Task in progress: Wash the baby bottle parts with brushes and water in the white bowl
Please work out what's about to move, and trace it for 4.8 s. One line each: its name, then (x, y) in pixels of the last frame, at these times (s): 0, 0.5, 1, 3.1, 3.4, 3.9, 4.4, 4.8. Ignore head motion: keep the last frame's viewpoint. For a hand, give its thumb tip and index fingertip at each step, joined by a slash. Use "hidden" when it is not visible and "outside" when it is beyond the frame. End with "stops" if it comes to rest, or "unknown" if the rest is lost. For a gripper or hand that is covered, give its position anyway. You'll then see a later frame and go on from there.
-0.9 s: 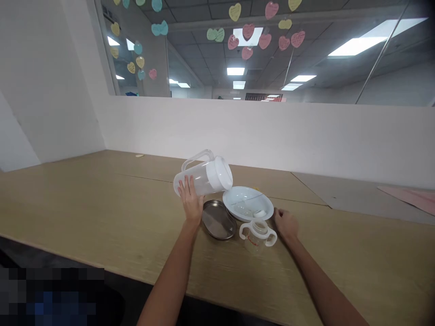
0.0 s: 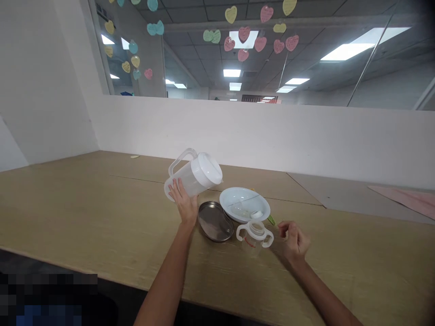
translucent pitcher with white lid: (194, 177) (200, 177) (218, 181) (189, 179) (190, 182) stops
yellow sponge brush with green handle: (271, 220) hidden hidden (265, 198) (273, 197) (276, 195) (271, 195) (272, 194)
left hand: (198, 191)/(179, 179) (203, 192)/(184, 178) (212, 198)/(197, 179) (199, 191)/(169, 186) (238, 197)/(244, 191) (244, 212)/(249, 209) (246, 211)/(243, 212) (242, 199)/(240, 201)
right hand: (291, 227)/(279, 231) (262, 233)/(263, 225) (260, 229)/(259, 220) (271, 215)/(270, 216) (280, 215)/(279, 213) (281, 213)/(279, 211) stops

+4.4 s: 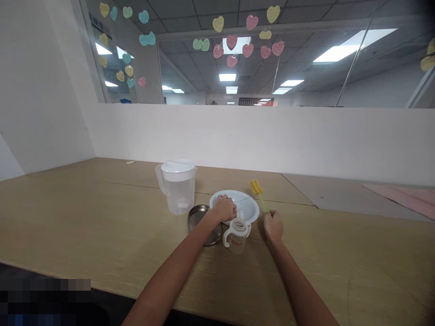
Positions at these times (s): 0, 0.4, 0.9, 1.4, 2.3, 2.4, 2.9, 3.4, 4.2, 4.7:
yellow sponge brush with green handle: (261, 197) (262, 197) (244, 196) (244, 199) (240, 202) (240, 202) (237, 209) (241, 200) stops
bottle nipple with weighted straw: hidden (224, 203) (224, 202) (218, 202) (212, 196) (210, 195) (204, 192) (198, 197) (203, 224) (206, 228)
left hand: (235, 214)/(233, 215) (230, 203)/(229, 205) (221, 200)/(222, 201) (225, 204)/(222, 202) (216, 197)/(217, 198) (215, 196)/(216, 197) (207, 192)/(209, 193) (202, 192)/(204, 198) (208, 210)/(209, 212) (213, 205)/(214, 205)
right hand: (269, 215)/(267, 213) (270, 214)/(267, 212) (259, 205)/(259, 218) (259, 207)/(261, 221) unknown

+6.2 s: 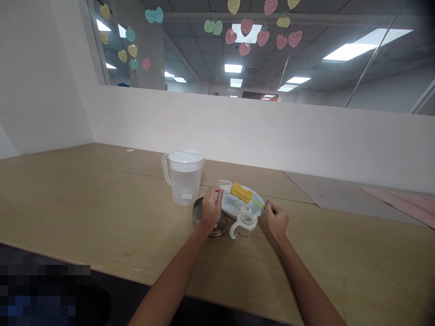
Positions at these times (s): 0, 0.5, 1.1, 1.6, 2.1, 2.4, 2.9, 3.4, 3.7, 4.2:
clear bottle cap: (224, 187) (204, 191) (211, 195) (208, 203) (202, 208) stops
left hand: (220, 191)/(222, 193) (209, 188)/(205, 192) (215, 194)/(210, 189) (207, 204)/(207, 195) (234, 203)/(241, 202) (237, 201)/(238, 205) (225, 189)/(225, 192) (221, 190)/(222, 194) (225, 192)/(225, 195) (231, 199)/(229, 191)
right hand: (267, 202)/(265, 214) (269, 202)/(266, 209) (270, 202)/(268, 208) (272, 203)/(269, 208) (276, 202)/(271, 208) (277, 201)/(272, 208) (275, 203)/(270, 213) (278, 203)/(273, 213) (272, 203)/(268, 214) (271, 203)/(270, 216)

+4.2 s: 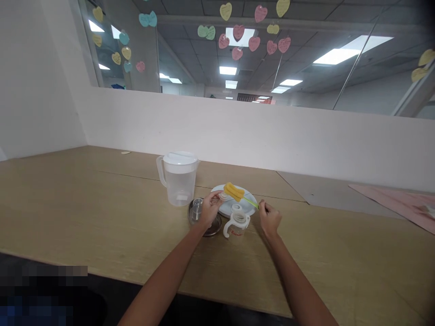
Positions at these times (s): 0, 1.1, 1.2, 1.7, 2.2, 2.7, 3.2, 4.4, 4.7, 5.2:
clear silicone nipple: (220, 196) (219, 197) (219, 198) (219, 196) (219, 198) (217, 196) (215, 197) (218, 194) (221, 195) (209, 200)
left hand: (224, 199)/(222, 192) (221, 197)/(222, 197) (221, 197)/(222, 196) (217, 194)/(221, 199) (221, 196)/(223, 201) (220, 196)/(220, 196) (218, 195)/(217, 195) (220, 195)/(221, 192) (221, 198)/(224, 193) (207, 201)/(214, 204)

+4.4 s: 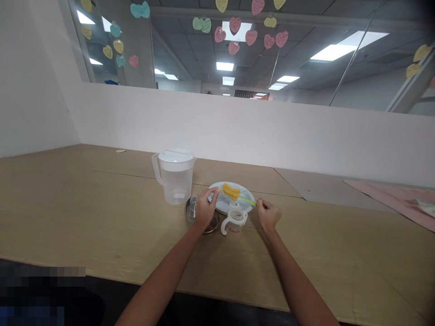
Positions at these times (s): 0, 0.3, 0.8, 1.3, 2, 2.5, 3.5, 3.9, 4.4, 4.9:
yellow sponge brush with green handle: (241, 197) (242, 194) (245, 194) (246, 195) (245, 202) (237, 206) (236, 202) (237, 204) (238, 205) (240, 207)
clear silicone nipple: (215, 192) (219, 193) (207, 198) (199, 202) hidden hidden hidden hidden hidden hidden
white bottle collar ring: (234, 206) (234, 206) (234, 206) (234, 206) (234, 206) (224, 204) (222, 207) (221, 206) (216, 202) (226, 206)
left hand: (218, 193)/(219, 190) (219, 195)/(221, 190) (204, 199)/(211, 202) (195, 202)/(200, 204) (200, 204)/(206, 203) (218, 206)/(220, 200) (223, 210)/(219, 203) (222, 211)/(222, 201) (217, 210)/(217, 195) (221, 212)/(225, 199)
right hand: (262, 200)/(259, 208) (265, 200)/(261, 206) (265, 200)/(261, 205) (268, 198)/(267, 203) (265, 199)/(264, 208) (259, 201)/(257, 206) (259, 201)/(257, 207) (261, 200)/(258, 207) (259, 200)/(259, 209) (260, 202)/(261, 210)

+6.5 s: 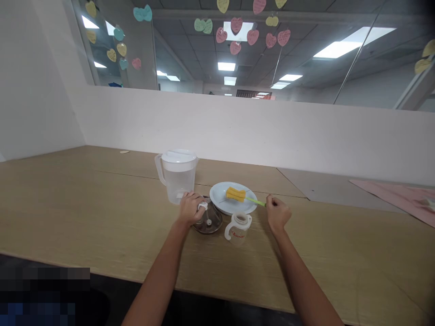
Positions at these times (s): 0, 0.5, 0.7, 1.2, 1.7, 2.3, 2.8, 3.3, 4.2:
baby bottle with white handles: (239, 227) (239, 227) (239, 227) (239, 227) (243, 228) (223, 203) (214, 200) (218, 200) (237, 213)
yellow sponge brush with green handle: (246, 198) (247, 198) (246, 198) (246, 199) (247, 198) (267, 184) (240, 188) (233, 190) (259, 192)
white bottle collar ring: (203, 206) (200, 213) (200, 214) stops
left hand: (203, 207)/(207, 203) (201, 215)/(204, 211) (204, 218)/(205, 212) (201, 213)/(203, 210) (249, 240)/(249, 215) (234, 204)/(230, 190) (229, 202)/(221, 185) (229, 202)/(225, 187) (239, 222)/(224, 194)
right hand: (271, 196)/(268, 206) (272, 196)/(268, 207) (272, 196)/(268, 206) (271, 196)/(268, 206) (272, 198)/(268, 205) (284, 187)/(280, 196) (255, 169)/(265, 183) (246, 172)/(255, 184) (265, 197)/(267, 198)

